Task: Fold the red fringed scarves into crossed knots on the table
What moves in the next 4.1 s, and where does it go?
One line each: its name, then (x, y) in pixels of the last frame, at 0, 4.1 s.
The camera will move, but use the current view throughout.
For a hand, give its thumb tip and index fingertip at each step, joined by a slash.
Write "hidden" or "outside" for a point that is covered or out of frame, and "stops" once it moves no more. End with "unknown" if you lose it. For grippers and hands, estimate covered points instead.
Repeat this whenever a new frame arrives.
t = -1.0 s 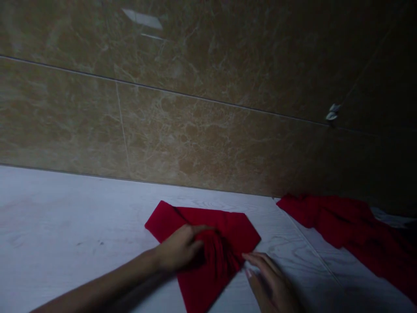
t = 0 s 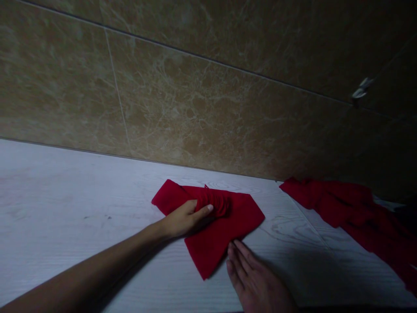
red fringed scarf: (214, 223) (217, 214)
left hand: (217, 207)/(216, 216) (211, 206)/(200, 212)
right hand: (241, 263)/(232, 248) (221, 217)/(224, 226)

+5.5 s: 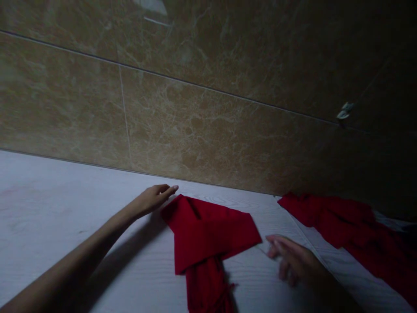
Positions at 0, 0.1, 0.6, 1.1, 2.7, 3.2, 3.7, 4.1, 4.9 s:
red fringed scarf: (208, 243) (209, 241) (212, 240) (281, 279) (224, 219) (224, 228) (219, 232) (219, 238) (227, 236)
left hand: (182, 188)/(173, 198) (182, 190)/(172, 204) (188, 194)/(181, 192) (212, 202)/(206, 199) (213, 191)/(202, 199) (199, 234)/(212, 227) (190, 192)/(193, 186) (195, 188)/(187, 193) (205, 207)/(204, 194)

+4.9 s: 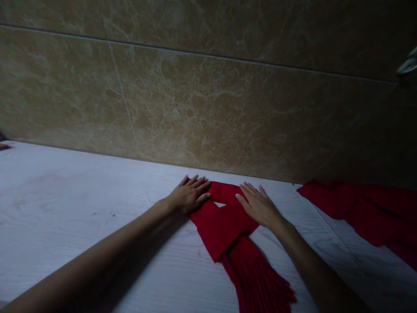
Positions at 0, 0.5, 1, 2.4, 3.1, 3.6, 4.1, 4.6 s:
left hand: (210, 195)/(210, 182) (211, 193)/(212, 182) (206, 187)/(207, 176) (214, 199)/(215, 184) (212, 216)/(217, 188) (221, 214)/(207, 219) (224, 213)/(210, 217) (219, 212)/(215, 207)
right hand: (236, 196)/(238, 187) (234, 195)/(235, 185) (235, 193)/(235, 184) (237, 193)/(238, 182) (198, 291)/(190, 247) (239, 268)/(220, 262) (238, 247)/(245, 246) (215, 262)/(218, 255)

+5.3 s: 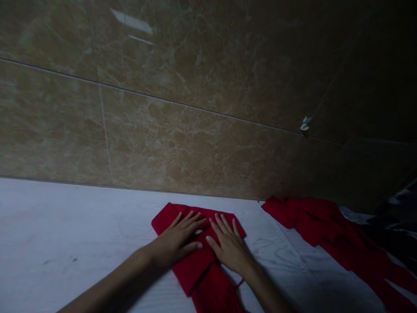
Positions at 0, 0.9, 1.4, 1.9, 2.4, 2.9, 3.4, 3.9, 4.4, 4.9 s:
red fringed scarf: (201, 256) (207, 243) (206, 257) stops
left hand: (199, 240)/(204, 219) (173, 207)/(168, 206) (180, 209)/(183, 201) (189, 220)/(187, 206) (190, 221)/(190, 208) (188, 214)/(189, 204) (187, 217)/(186, 205) (188, 218)/(188, 206) (189, 219)/(189, 207) (182, 212)/(180, 201)
right hand: (205, 237)/(209, 219) (179, 257)/(180, 230) (196, 228)/(192, 215) (214, 220)/(212, 209) (210, 222)/(211, 208) (215, 215)/(213, 207) (215, 216)/(213, 207) (214, 217)/(213, 207) (213, 218)/(212, 207) (220, 214)/(219, 205)

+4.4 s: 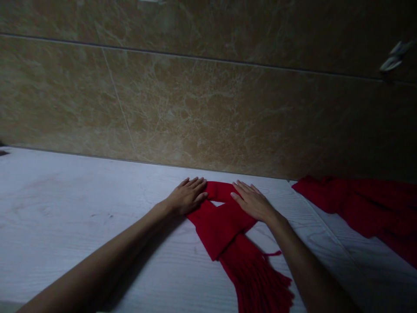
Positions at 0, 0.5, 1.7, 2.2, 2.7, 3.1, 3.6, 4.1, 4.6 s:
red fringed scarf: (225, 230) (225, 230) (239, 212) (219, 212) (223, 215) (223, 214) (224, 215) stops
left hand: (206, 194)/(207, 183) (198, 187)/(197, 176) (173, 139)/(172, 149) (190, 175)/(191, 169) (217, 189)/(215, 191) (220, 197)/(220, 195) (218, 199)/(219, 196) (221, 197)/(222, 194) (227, 197)/(221, 199)
right hand: (232, 195)/(232, 185) (240, 191)/(239, 183) (319, 147)/(303, 167) (248, 183)/(245, 180) (236, 217)/(242, 226) (229, 216)/(234, 225) (229, 223)/(239, 234) (245, 216)/(240, 207) (242, 214)/(233, 190)

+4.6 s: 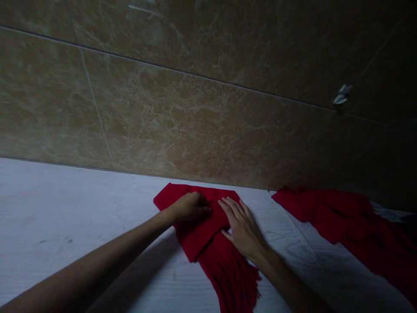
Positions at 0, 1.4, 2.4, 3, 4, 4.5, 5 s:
left hand: (211, 209)/(205, 212) (191, 219)/(191, 213) (195, 211)/(199, 210) (185, 194)/(189, 183) (179, 196)/(177, 185) (186, 191)/(187, 184) (187, 195)/(187, 186)
right hand: (226, 227)/(217, 202) (249, 218)/(232, 196) (242, 200)/(234, 188) (227, 190)/(225, 181) (219, 201)/(220, 193) stops

